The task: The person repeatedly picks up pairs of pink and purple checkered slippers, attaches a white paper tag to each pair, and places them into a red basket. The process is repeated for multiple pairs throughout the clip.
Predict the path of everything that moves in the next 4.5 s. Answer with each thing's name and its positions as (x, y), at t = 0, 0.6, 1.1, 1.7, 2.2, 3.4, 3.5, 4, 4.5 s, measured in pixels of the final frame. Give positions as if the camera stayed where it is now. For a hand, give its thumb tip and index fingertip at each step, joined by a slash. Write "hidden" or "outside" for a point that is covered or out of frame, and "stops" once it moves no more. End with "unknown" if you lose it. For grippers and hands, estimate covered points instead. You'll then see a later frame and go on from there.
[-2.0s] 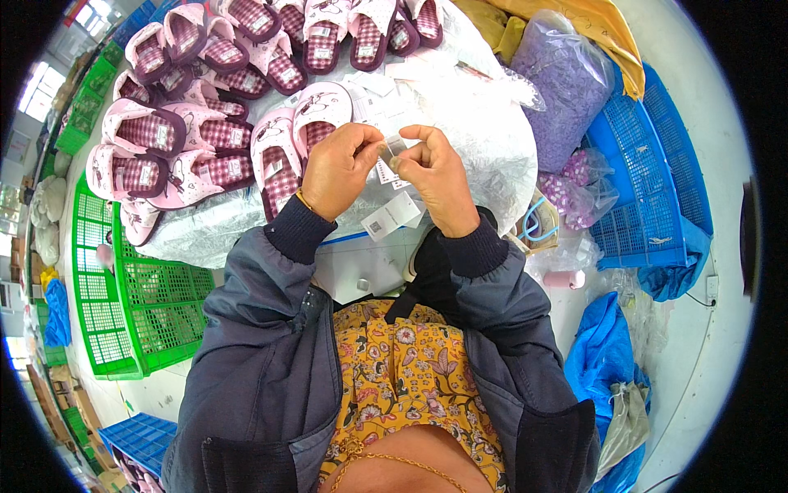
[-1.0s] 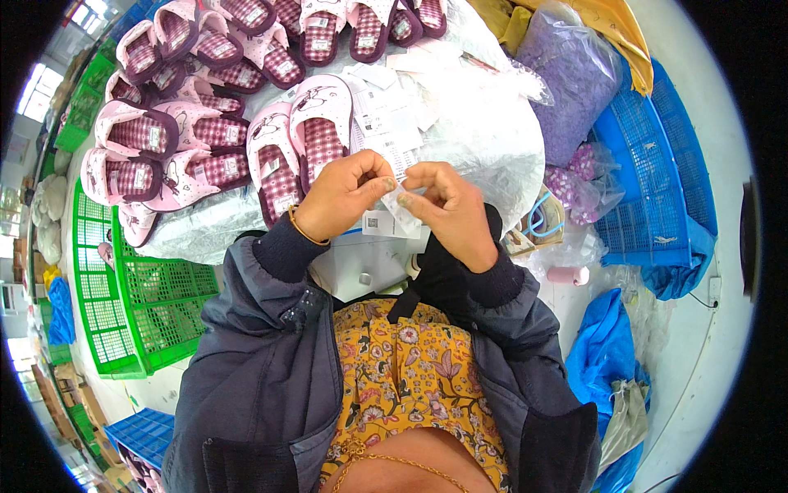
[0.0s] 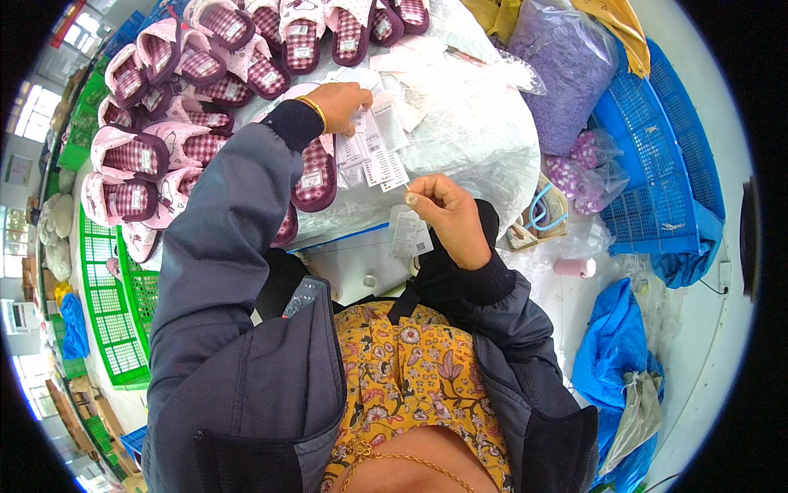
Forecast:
white paper tag with QR code: (411, 233) (418, 223) (395, 222) (383, 229) (387, 265) (364, 233) (358, 239) (318, 236) (342, 224)
small white label: (359, 121) (360, 107) (375, 162) (370, 205) (369, 230) hidden hidden hidden hidden
left hand: (347, 129)/(362, 108) (360, 99)/(351, 99) (366, 150)/(365, 149) (356, 196)/(361, 202) (364, 222)/(366, 228) (264, 150)/(295, 135) (273, 142)/(290, 128) (285, 148)/(304, 122) (298, 133)/(298, 134)
right hand: (409, 199)/(410, 197) (406, 186)/(409, 175) (384, 179)/(389, 159) (379, 203)/(380, 193) (374, 233)/(378, 224) (391, 177)/(388, 177) (387, 179)/(383, 178) (314, 150)/(315, 149) (318, 152)/(326, 139)

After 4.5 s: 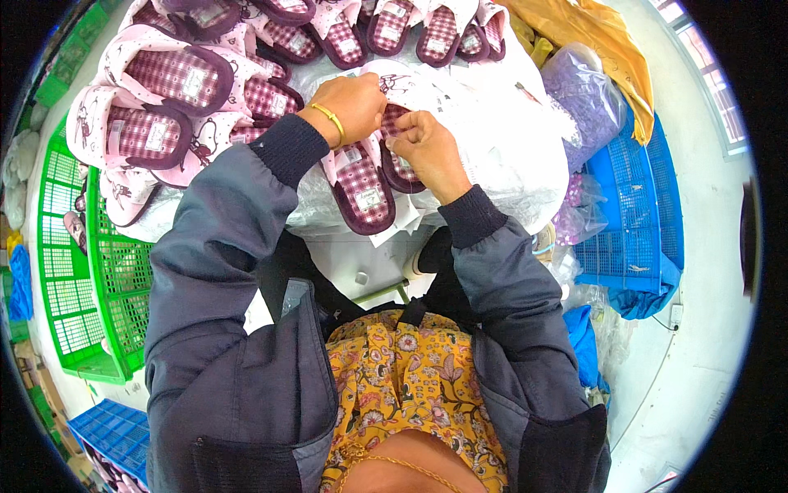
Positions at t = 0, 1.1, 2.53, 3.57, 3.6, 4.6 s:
left hand: (373, 115)/(368, 115) (371, 121)/(378, 121) (355, 139)/(363, 134) (359, 158)/(373, 144) (359, 158)/(374, 144) (366, 153)/(369, 142)
right hand: (391, 142)/(399, 130) (385, 136)/(396, 126) (410, 122)/(405, 117) (388, 163)/(383, 146) (387, 162)/(383, 145) (384, 152)/(384, 141)

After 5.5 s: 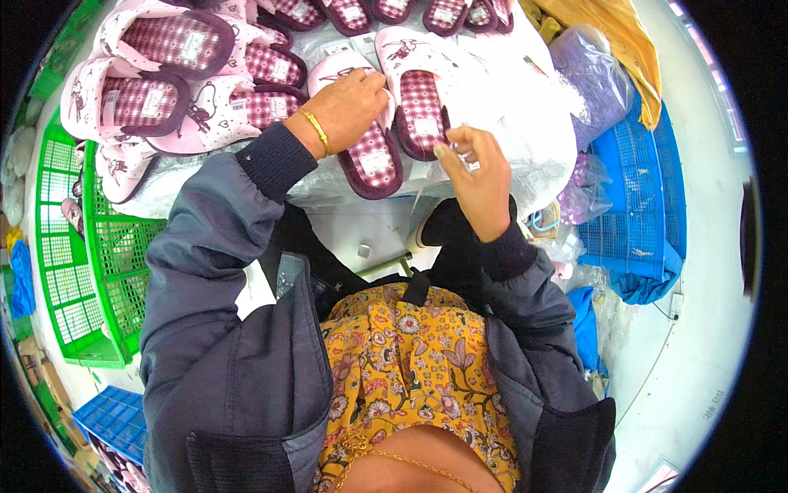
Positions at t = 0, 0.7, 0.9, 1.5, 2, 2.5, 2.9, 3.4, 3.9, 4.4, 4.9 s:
white paper tag with QR code: (426, 191) (435, 190) (453, 165) hidden hidden (416, 145) (414, 147) (414, 147) (415, 149) (428, 151) (417, 143)
left hand: (368, 110)/(378, 101) (364, 110)/(368, 107) (363, 111)/(372, 107) (380, 103)/(384, 98) (388, 108)/(389, 108) (399, 124)/(404, 117) (402, 128)/(407, 119) (399, 132)/(401, 124) (400, 130)/(403, 126) (397, 128)/(403, 123) (370, 123)/(377, 116)
right hand: (438, 153)/(452, 137) (446, 169)/(456, 150) (456, 160)/(460, 139) (410, 148)/(417, 125) (415, 135)/(418, 123) (418, 129)/(426, 114) (417, 132)/(423, 119) (417, 132)/(427, 118) (414, 133)/(423, 121) (429, 125)/(434, 104) (416, 133)/(418, 114)

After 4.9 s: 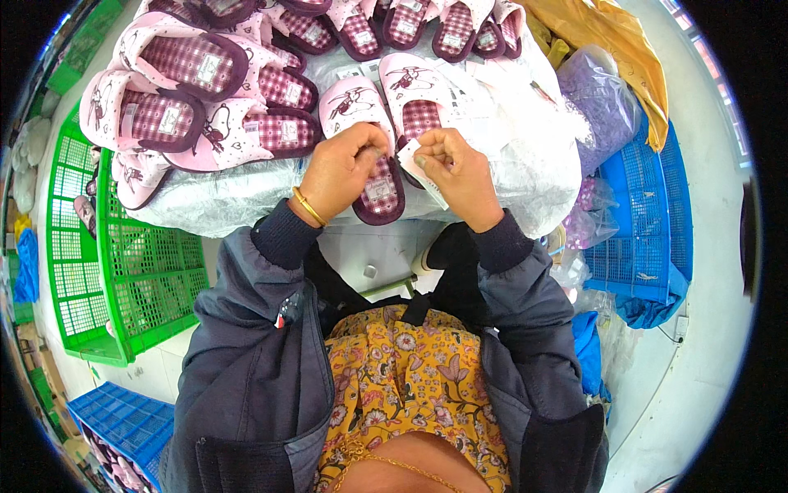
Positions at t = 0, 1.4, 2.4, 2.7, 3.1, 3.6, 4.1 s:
first pair of pink checkered slippers: (389, 131) (408, 138) hidden hidden hidden hidden hidden
second pair of pink checkered slippers: hidden outside outside outside (371, 131) (380, 130) (380, 130)
left hand: (376, 151)/(383, 144) (327, 141)/(331, 143) (344, 151)/(343, 148) (337, 147)/(339, 148) (305, 141)/(310, 148) stops
right hand: (421, 161)/(423, 143) (438, 110)/(439, 95) outside outside (383, 126)/(388, 94) outside (495, 78)/(502, 70)

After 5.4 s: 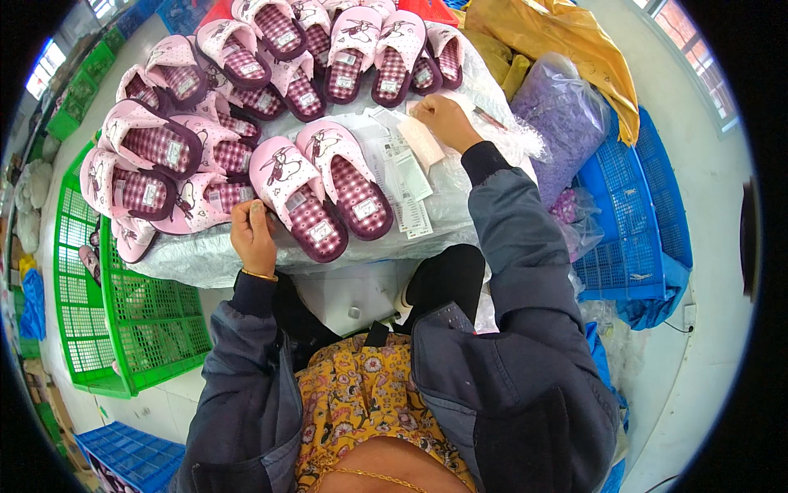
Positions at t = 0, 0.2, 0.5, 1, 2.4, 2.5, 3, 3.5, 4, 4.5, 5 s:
pale pink paper tag: (421, 142) (415, 116) (379, 190) (381, 186) (425, 195) (425, 194) (439, 224) (437, 288) (437, 297) (437, 296) (425, 301)
long white barcode tag: (411, 202) (411, 202) (411, 202) (411, 202) (411, 202) (417, 227) (472, 263) (443, 254) (448, 250) (442, 279) (439, 276)
left hand: (257, 205)/(262, 207) (273, 187)/(269, 182) (376, 176)/(372, 163) (371, 169)/(366, 173) (413, 172)/(407, 180) (414, 169)/(404, 179) (417, 195)/(417, 202) (429, 279)/(426, 281) (426, 296)/(426, 288) (424, 295)/(425, 287) (421, 289)/(417, 284)
right hand: (412, 112)/(420, 113) (418, 90)/(425, 93) (373, 148)/(384, 141) (432, 196)/(433, 193) (421, 228)/(418, 235) (422, 235)/(422, 242) (490, 310)/(488, 311) (461, 289)/(461, 261) (448, 278)/(451, 259) (447, 282)/(450, 273) (447, 279)/(442, 275)

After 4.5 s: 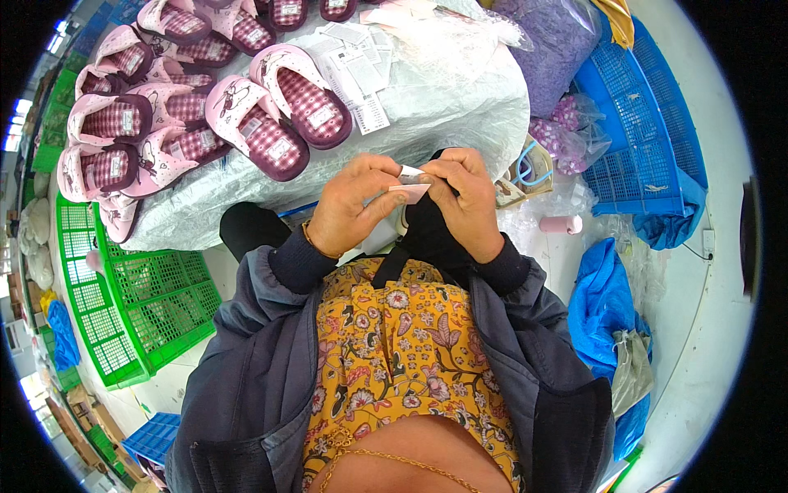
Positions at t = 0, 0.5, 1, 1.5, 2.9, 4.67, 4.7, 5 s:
pale pink paper tag: (409, 194) (401, 204) (394, 190) (398, 178) (425, 86) (442, 110) stops
long white barcode tag: (411, 173) (410, 173) (386, 217) (418, 154) hidden hidden hidden hidden
left hand: (399, 199)/(399, 190) (398, 194)/(395, 189) (396, 192)/(388, 187) (394, 162)/(393, 161) (425, 78)/(433, 75) (454, 86)/(452, 87) stops
right hand: (427, 183)/(427, 170) (427, 179)/(422, 176) (414, 193)/(417, 186) (430, 160)/(429, 151) (425, 121)/(421, 109) (456, 128)/(452, 121) (456, 128)/(452, 120) (423, 164)/(423, 150)

